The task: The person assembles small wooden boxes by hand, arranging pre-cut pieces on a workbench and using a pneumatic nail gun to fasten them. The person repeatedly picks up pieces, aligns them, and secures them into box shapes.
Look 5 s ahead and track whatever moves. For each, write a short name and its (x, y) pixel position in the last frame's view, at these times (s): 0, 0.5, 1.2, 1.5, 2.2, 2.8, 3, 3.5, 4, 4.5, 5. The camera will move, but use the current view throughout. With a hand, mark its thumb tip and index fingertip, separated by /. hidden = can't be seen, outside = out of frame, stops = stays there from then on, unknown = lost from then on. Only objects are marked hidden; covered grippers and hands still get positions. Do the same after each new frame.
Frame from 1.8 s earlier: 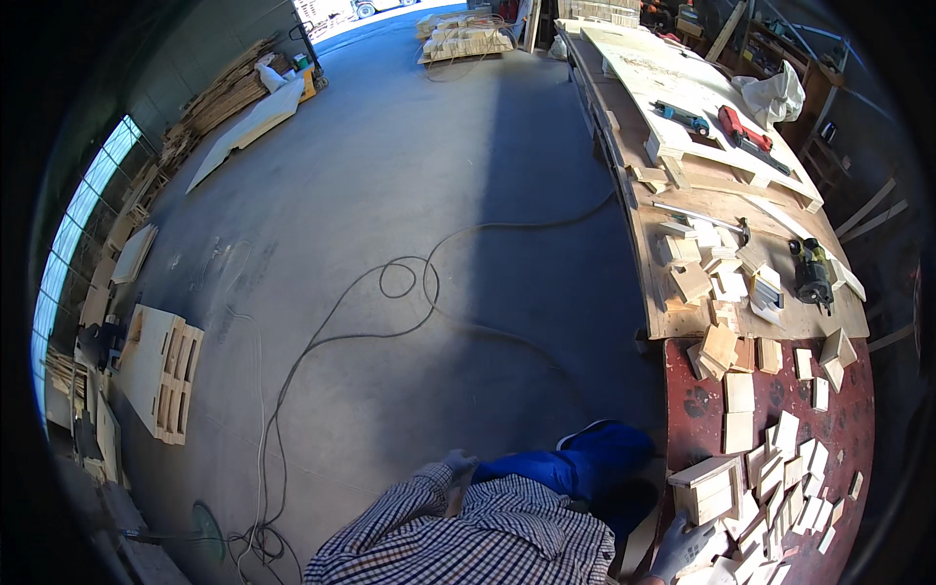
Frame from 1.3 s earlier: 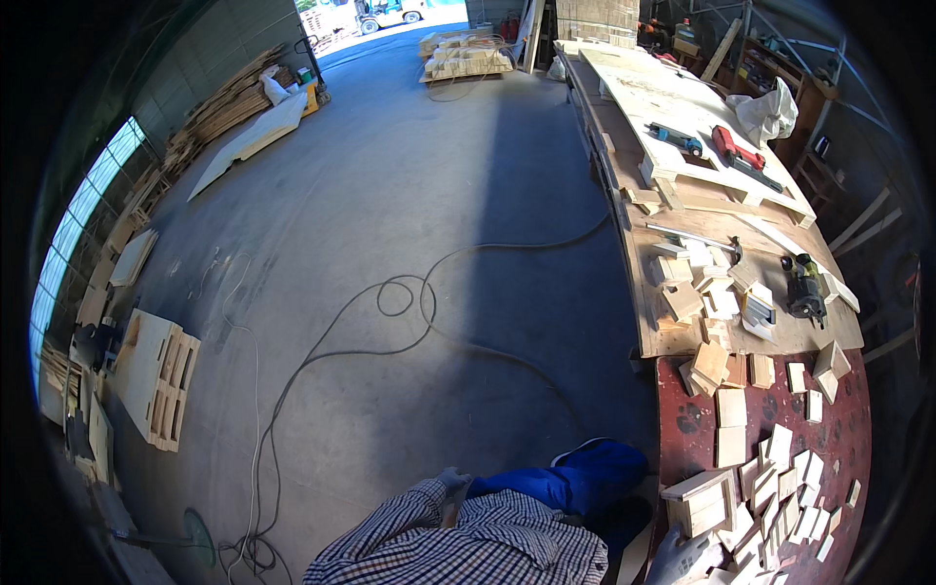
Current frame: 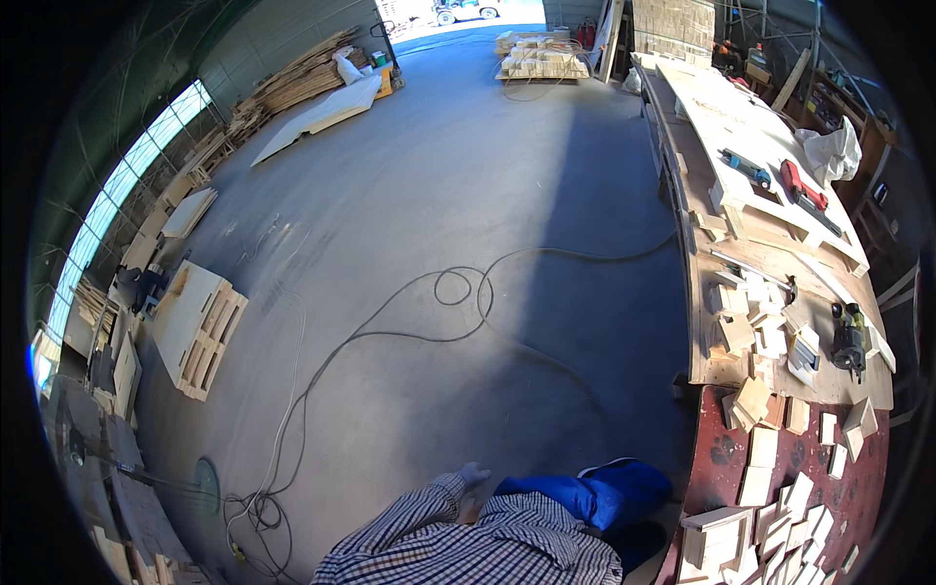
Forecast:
square wooden piece with orange edge: hidden hidden outside outside outside outside outside (725, 551) (721, 536) stops
left hand: (492, 474)/(478, 464) (494, 483)/(480, 479) (483, 475)/(466, 453) (563, 439)/(564, 400) (682, 524)/(707, 500) (681, 533)/(714, 501) (681, 542)/(720, 506) (689, 539)/(718, 505) (686, 537)/(717, 505) (696, 531)/(728, 506) (697, 528)/(726, 507)
right hand: outside (736, 568)/(763, 559) outside outside (675, 542)/(705, 550) outside outside (692, 565)/(739, 554) (690, 552)/(727, 543) (689, 547)/(731, 548) outside

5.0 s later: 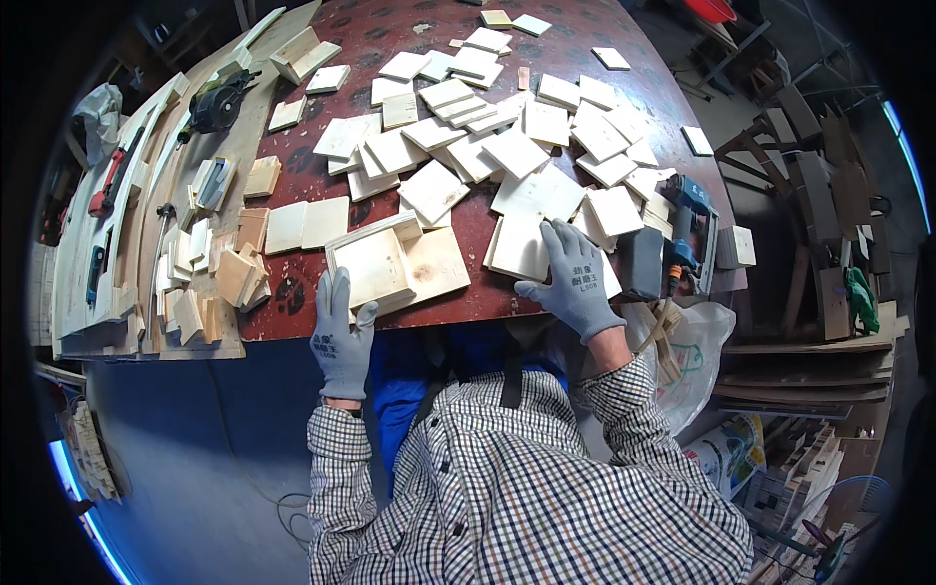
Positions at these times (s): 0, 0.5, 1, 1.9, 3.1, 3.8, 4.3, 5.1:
square wooden piece with orange edge: (371, 268) (371, 268) (371, 268) hidden (335, 256) (367, 268) (359, 253) (363, 262)
pale square wooden piece: (522, 246) (533, 237) (522, 248) (366, 267) (384, 246) (549, 233) (477, 240) (377, 268)
left hand: (373, 302)/(343, 271) (373, 302)/(342, 269) (371, 304)/(341, 269) (372, 306)/(341, 270) (327, 300)/(317, 270) (366, 303)/(349, 268) (341, 291)/(331, 263) (356, 311)/(352, 280)
right hand: (522, 284)/(548, 222) (533, 268)/(558, 212) (525, 279)/(540, 217) (383, 303)/(369, 237) (413, 277)/(412, 244) (556, 271)/(569, 246) (500, 278)/(507, 246) (404, 298)/(419, 232)

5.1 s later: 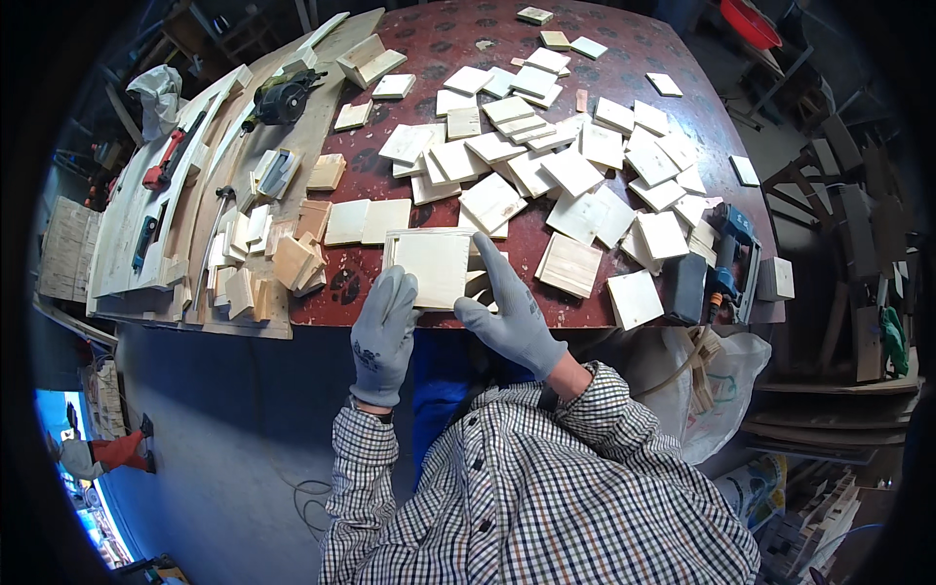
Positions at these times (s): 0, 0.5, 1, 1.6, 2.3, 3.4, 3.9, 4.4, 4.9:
square wooden piece with orange edge: (419, 263) (420, 268) (425, 267) (427, 269) (427, 268) (341, 254) (421, 271) stops
pale square wooden piece: (433, 269) (581, 257) stops
pale square wooden piece: (572, 173) (572, 173) (572, 173) (572, 173) (565, 167) (535, 196) (555, 198) (535, 217) (499, 257)
left hand: (409, 307)/(408, 278) (440, 300)/(425, 259) (435, 300)/(410, 254) (431, 305)/(408, 260) (430, 305)/(416, 262) (313, 284)/(330, 269) (397, 307)/(403, 272) (441, 303)/(417, 276) (431, 305)/(437, 267)
right hand: (457, 299)/(476, 238) (597, 265)/(615, 237) (452, 305)/(463, 264) (463, 305)/(467, 268) (560, 190)/(584, 163) (532, 231)/(560, 182) (548, 229)/(575, 185) (537, 251)/(559, 200) (516, 290)/(513, 232)

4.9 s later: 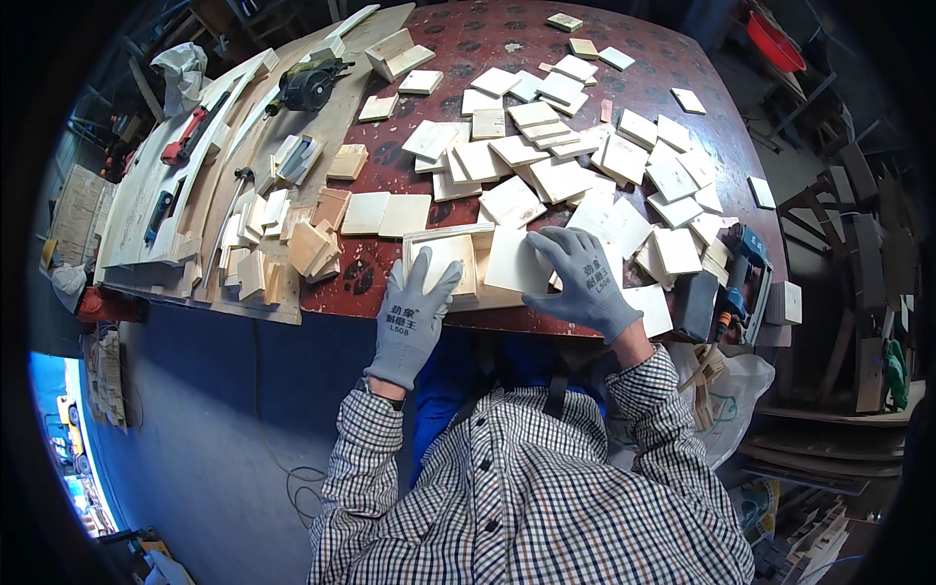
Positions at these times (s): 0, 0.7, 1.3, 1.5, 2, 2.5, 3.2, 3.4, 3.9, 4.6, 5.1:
square wooden piece with orange edge: (443, 266) (437, 261) (351, 256) (350, 267) (405, 268) (437, 311) (395, 347) (390, 340) (366, 298) (397, 289) (391, 294)
pale square wooden piece: (518, 260) (541, 262) (536, 257) (535, 254) (590, 219) hidden hidden hidden (594, 208) stops
pale square wooden piece: (364, 214) (364, 214) (364, 214) (364, 214) (364, 214) (364, 214) (357, 197) (387, 196) (446, 272) stops
left hand: (445, 302)/(454, 265) (433, 288)/(421, 252) (344, 280)/(363, 266) (349, 284)/(374, 264) (376, 301)/(374, 285) (417, 344)/(409, 315) (379, 376)/(362, 358) (370, 371)/(358, 350) (365, 339)/(356, 322) (391, 331)/(386, 313) (384, 336)/(378, 319)
right hand: (531, 295)/(533, 237) (549, 296)/(556, 240) (542, 300)/(561, 238) (542, 299)/(560, 237) (584, 254)/(613, 213) (408, 221)/(408, 179) (366, 208)/(359, 194) (404, 206)/(374, 188) (463, 303)/(442, 253) (460, 302)/(444, 247) (459, 304)/(459, 254)

